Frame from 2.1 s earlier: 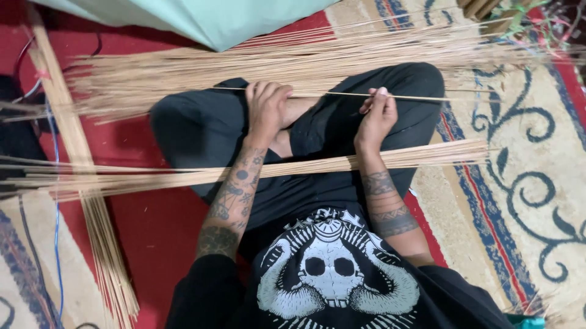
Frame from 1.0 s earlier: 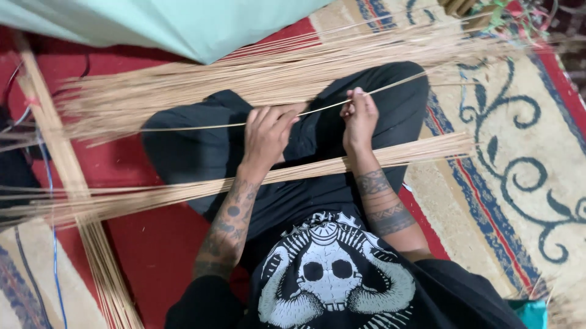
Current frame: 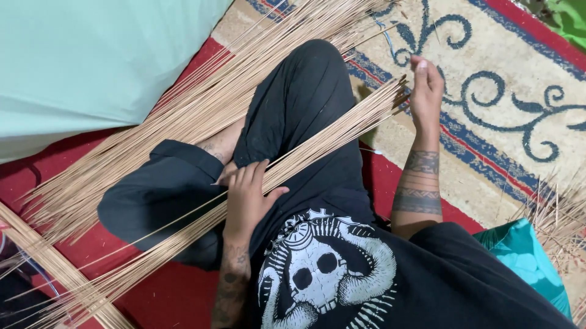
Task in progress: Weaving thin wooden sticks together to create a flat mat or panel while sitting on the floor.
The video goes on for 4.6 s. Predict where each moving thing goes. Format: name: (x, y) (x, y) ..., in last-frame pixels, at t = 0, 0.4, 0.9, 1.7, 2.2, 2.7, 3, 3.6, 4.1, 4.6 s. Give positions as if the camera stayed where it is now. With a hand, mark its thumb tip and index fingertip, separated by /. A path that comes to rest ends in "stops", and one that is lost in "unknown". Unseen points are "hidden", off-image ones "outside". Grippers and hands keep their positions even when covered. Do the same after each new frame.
bundle of thin wooden sticks: (198, 228) (191, 231) (195, 230) (207, 231) (205, 250) (205, 254) (198, 260) stops
left hand: (287, 188)/(264, 162) (274, 179)/(262, 181) (269, 173)/(262, 181) (281, 184)/(273, 190) (290, 171)/(284, 180) (281, 175)/(277, 186) (279, 172)/(275, 176) (282, 161)/(276, 167) (290, 153)/(286, 154) (294, 148)/(291, 147)
right hand: (414, 65)/(406, 60) (415, 65)/(389, 64) (407, 77)/(371, 65) (374, 84)/(374, 105) (340, 93)/(346, 113) (388, 79)/(345, 83) (364, 69)/(355, 63) (357, 71)/(349, 58) (358, 70)/(349, 54) (365, 68)/(350, 53)

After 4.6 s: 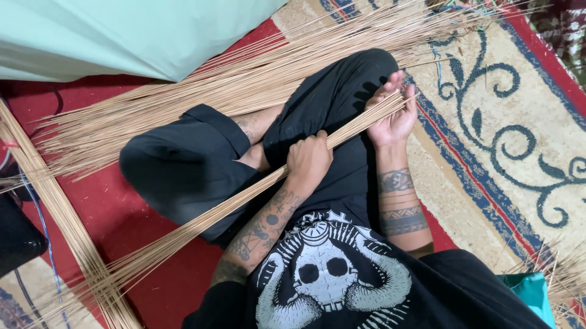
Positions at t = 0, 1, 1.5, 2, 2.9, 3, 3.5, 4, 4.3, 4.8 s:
bundle of thin wooden sticks: (191, 230) (187, 232) (188, 233) (183, 237) (187, 234) (188, 234) (216, 202) (235, 179) (247, 171) (242, 174)
left hand: (324, 146)/(321, 144) (325, 148)/(319, 144) (327, 153)/(323, 154) (332, 147)/(319, 153) (336, 149)/(325, 156) (336, 149)/(325, 156) (295, 183)/(284, 176) (305, 162)/(285, 166) (321, 154)/(302, 156) (311, 160)/(302, 155)
right hand: (414, 89)/(405, 71) (399, 92)/(402, 68) (409, 91)/(390, 72) (396, 90)/(389, 68) (397, 89)/(387, 66) (407, 86)/(392, 73) (458, 80)/(453, 96) (492, 83)/(482, 83) (435, 79)/(446, 73) (281, 95)/(281, 93)

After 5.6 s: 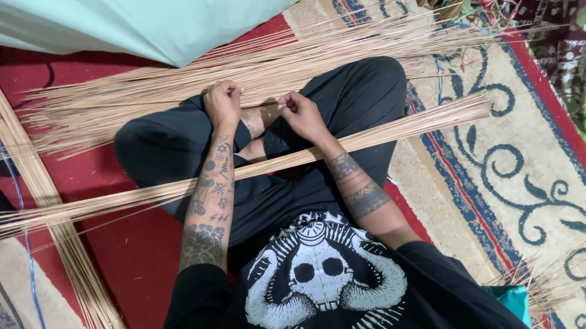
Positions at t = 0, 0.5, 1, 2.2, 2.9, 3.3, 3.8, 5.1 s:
single thin wooden stick: hidden hidden hidden (208, 108) (221, 106) (225, 106) (235, 107) (278, 100)
left hand: (241, 92)/(240, 91) (249, 105)/(247, 99) (241, 96)/(241, 96) (258, 102)/(256, 97) (258, 105)/(253, 100) (257, 104)/(263, 101) (264, 104)/(269, 100) (267, 104)/(268, 102)
right hand: (280, 111)/(280, 104) (279, 114)/(280, 108) (278, 115)/(279, 109) (277, 118)/(280, 106) (305, 88)/(300, 87) (297, 93)/(291, 89) (307, 87)/(299, 90) (297, 92)/(298, 89)

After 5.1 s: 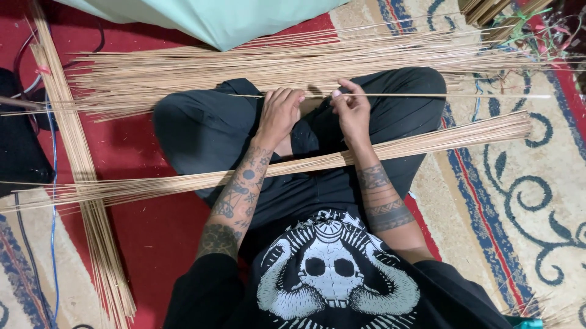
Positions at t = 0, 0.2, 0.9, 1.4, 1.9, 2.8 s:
single thin wooden stick: (316, 95) (326, 91) (324, 94) (329, 94) (343, 101) (348, 98)
right hand: (336, 90)/(336, 87) (353, 85)/(348, 87) (335, 91)/(331, 93) (342, 88)/(340, 97) (319, 104)/(320, 96) (329, 102)/(348, 71)

